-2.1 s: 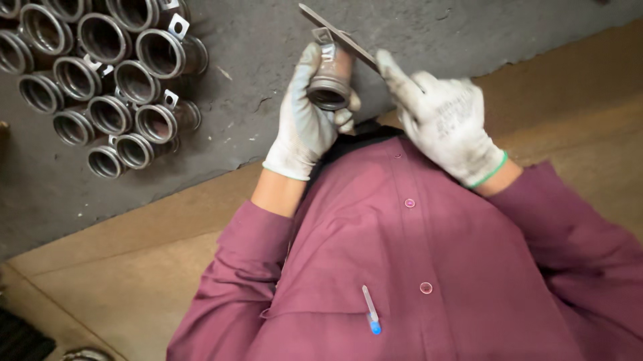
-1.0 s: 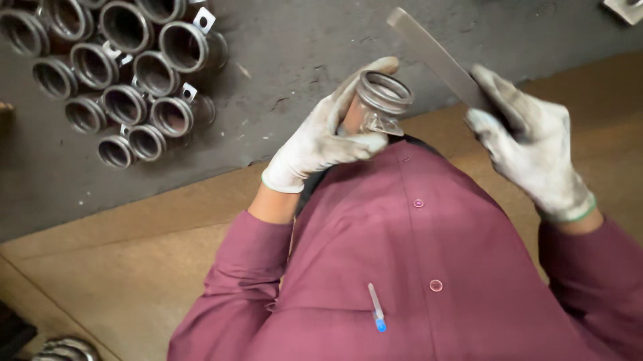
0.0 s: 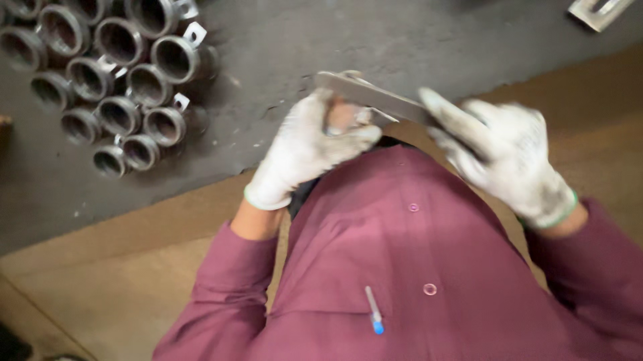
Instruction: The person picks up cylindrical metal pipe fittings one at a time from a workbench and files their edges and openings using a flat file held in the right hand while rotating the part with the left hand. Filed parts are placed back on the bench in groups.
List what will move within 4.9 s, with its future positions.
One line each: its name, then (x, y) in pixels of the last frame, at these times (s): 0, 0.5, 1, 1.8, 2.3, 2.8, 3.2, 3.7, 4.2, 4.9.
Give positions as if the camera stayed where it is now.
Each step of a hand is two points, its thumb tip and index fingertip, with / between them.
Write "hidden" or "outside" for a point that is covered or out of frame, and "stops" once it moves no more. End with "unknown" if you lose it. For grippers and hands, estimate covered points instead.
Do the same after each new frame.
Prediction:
flat metal file: (382, 99) (414, 112) (453, 27) (452, 21) (446, 28) (450, 29) (458, 36) (363, 30) (363, 36) (419, 87)
metal pipe fitting with tab: (352, 108) (346, 112) (309, 65) outside outside stops
metal pipe fitting with tab: hidden hidden hidden hidden hidden outside (357, 62) (359, 62) (354, 65) (334, 52)
left hand: (373, 134)/(367, 91) (370, 146)/(355, 83) (335, 104)/(292, 43) outside outside outside (353, 91)/(357, 30) (348, 86)/(348, 32) (345, 94)/(343, 42) (355, 77)/(341, 44)
right hand: (444, 136)/(434, 102) (459, 137)/(457, 104) (469, 75)/(474, 44) (469, 66)/(480, 43) (462, 69)/(475, 45) (467, 69)/(478, 44) (465, 85)/(471, 66) (399, 78)/(393, 40) (400, 82)/(390, 42) (441, 136)/(442, 105)

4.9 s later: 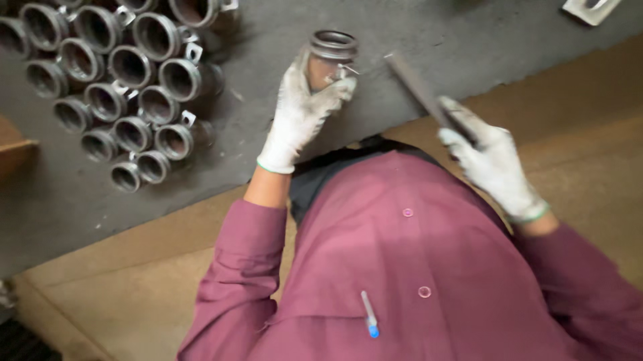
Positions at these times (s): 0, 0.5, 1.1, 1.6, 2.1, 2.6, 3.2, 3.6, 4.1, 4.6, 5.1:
flat metal file: (418, 90) (415, 136) (360, 119) (420, 147) (363, 114) (338, 122) (331, 118) (387, 123) (311, 106) (395, 128) (376, 124)
metal pipe fitting with tab: (330, 62) (353, 100) (385, 110) (358, 108) (399, 111) (385, 108) (379, 110) (354, 95) (383, 100) (338, 95) (371, 105)
left hand: (351, 85)/(337, 54) (318, 76)/(353, 100) (354, 89)/(379, 75) (323, 84)/(361, 66) (347, 87)/(366, 54) (352, 85)/(364, 43) (354, 87)/(370, 50) (323, 63)/(346, 19) (353, 67)/(375, 36) (297, 63)/(343, 38) (342, 77)/(378, 56)
right hand: (442, 137)/(443, 106) (453, 169)/(448, 138) (422, 168)/(403, 129) (464, 176)/(451, 149) (433, 174)/(415, 134) (447, 166)/(419, 131) (419, 159)/(391, 119) (458, 161)/(433, 127) (428, 151)/(396, 113) (456, 153)/(433, 127) (437, 147)/(402, 116)

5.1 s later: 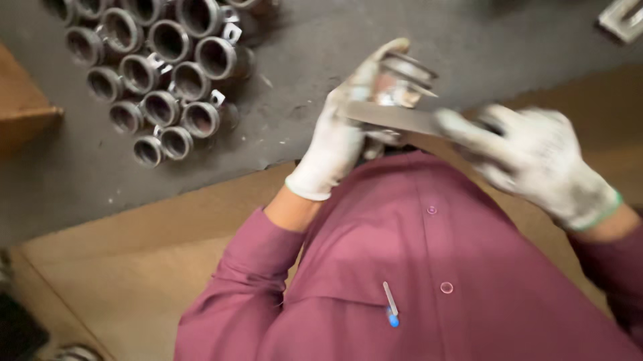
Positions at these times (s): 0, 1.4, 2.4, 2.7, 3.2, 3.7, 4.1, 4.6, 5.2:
flat metal file: (400, 118) (387, 100) (360, 96) (485, 86) (435, 106) (440, 117) (438, 127) (504, 75) (471, 23)
metal pipe fitting with tab: (398, 98) (394, 94) (408, 98) (381, 99) (379, 96) (380, 107) (373, 113) (370, 124) (317, 111)
left hand: (375, 67)/(409, 53) (362, 66)/(389, 78) (380, 57)/(420, 48) (351, 62)/(398, 55) (348, 75)/(387, 88) (353, 76)/(402, 72) (345, 77)/(395, 64) (355, 134)/(375, 68) (333, 122)/(298, 84)
right hand: (457, 146)/(428, 111) (434, 135)/(421, 103) (437, 144)/(422, 102) (520, 129)/(516, 100) (491, 149)/(476, 113) (493, 145)/(484, 111) (479, 164)/(481, 133) (516, 129)/(528, 104) (490, 69)/(496, 47)

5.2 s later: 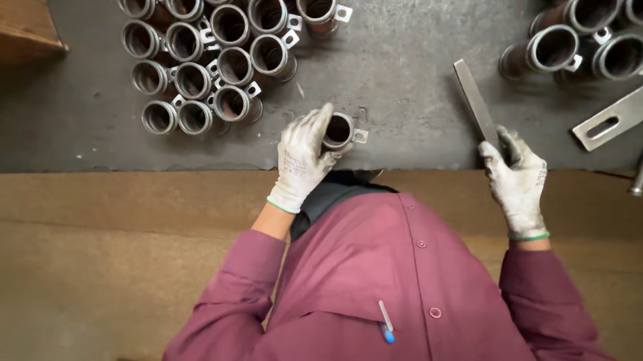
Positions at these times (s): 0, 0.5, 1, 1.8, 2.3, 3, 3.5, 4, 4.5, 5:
flat metal file: (477, 104) (479, 104) (472, 109) (475, 106) (497, 124) (427, 104) (418, 135) (410, 97) (427, 110) (427, 110)
metal pipe fitting with tab: (337, 133) (347, 115) (309, 50) stops
metal pipe fitting with tab: hidden hidden hidden outside (407, 116) (398, 121) stops
left hand: (346, 147)/(329, 104) (333, 138)/(340, 117) (329, 64)/(311, 62) outside (396, 138)/(416, 100) (381, 136)/(408, 98) (376, 138)/(400, 96) (376, 136)/(402, 92) (375, 134)/(402, 96) (376, 137)/(406, 100)
right hand: (484, 145)/(491, 129) (484, 144)/(497, 132) (477, 147)/(494, 133) (480, 144)/(494, 132) (497, 153)/(497, 148) (448, 160)/(456, 130) (431, 167)/(439, 139) (426, 162)/(435, 136) (435, 151)/(444, 122) (446, 146)/(447, 120)

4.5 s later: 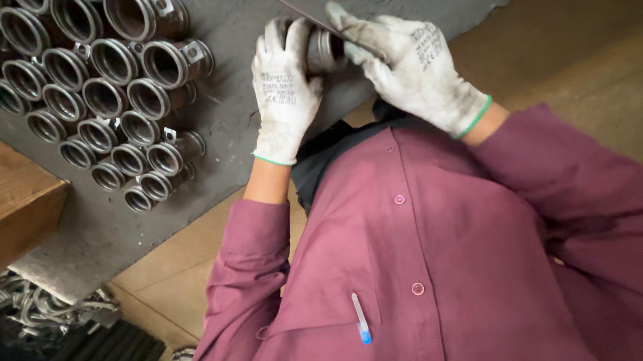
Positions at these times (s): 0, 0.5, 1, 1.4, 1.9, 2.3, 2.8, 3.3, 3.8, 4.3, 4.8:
flat metal file: (323, 24) (327, 22) (418, 51) (329, 83) (388, 93) (432, 50) (396, 67) (464, 73) (384, 70) (377, 58) outside
metal pipe fitting with tab: (318, 49) (320, 53) (310, 79) (317, 75) (314, 73) (316, 77) (330, 98) (288, 98) (295, 87) (306, 87) (305, 102)
left hand: (314, 78)/(304, 20) (315, 82)/(308, 22) (284, 62)/(327, 72) (285, 58)/(328, 51) (288, 53)/(337, 65) (281, 59)/(309, 31) (301, 69)/(326, 38) (258, 63)/(317, 32) (258, 62)/(325, 28) (273, 53)/(342, 15) (268, 67)/(346, 14)
right hand: (371, 60)/(349, 25) (375, 47)/(359, 13) (460, 97)/(452, 59) (422, 121)/(388, 85) (439, 124)/(426, 86) (476, 88)/(468, 60) (468, 83)/(453, 60) (506, 99)/(499, 61) (438, 108)/(429, 67) (451, 108)/(442, 59) (499, 25)/outside

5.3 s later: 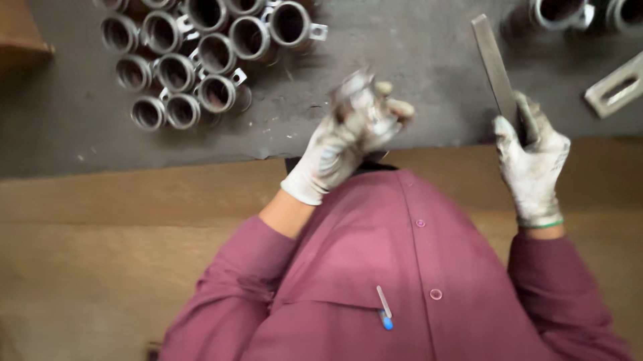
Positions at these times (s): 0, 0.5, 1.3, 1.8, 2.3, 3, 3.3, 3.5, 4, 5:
flat metal file: (496, 72) (499, 51) (541, 66) (523, 88) (527, 63) (415, 84) (423, 113) (404, 62) (430, 70) (396, 63)
metal pipe fitting with tab: (365, 107) (292, 107) (266, 78) stops
metal pipe fitting with tab: hidden hidden hidden outside (389, 90) (392, 96) (398, 91) (395, 93) (393, 88) (386, 94)
left hand: (357, 119)/(387, 96) (324, 117)/(285, 92) outside outside (385, 111)/(396, 71) (379, 115)/(387, 73) (379, 117)/(391, 77) (384, 113)/(384, 74) (380, 112)/(385, 69) (374, 113)/(376, 64)
right hand: (502, 120)/(514, 100) (507, 96)/(520, 76) (520, 107)/(523, 94) (503, 118)/(502, 105) (509, 99)/(511, 90) (445, 137)/(446, 102) (454, 148)/(443, 113) (442, 125)/(432, 98) (449, 114)/(450, 81) (423, 118)/(425, 89)

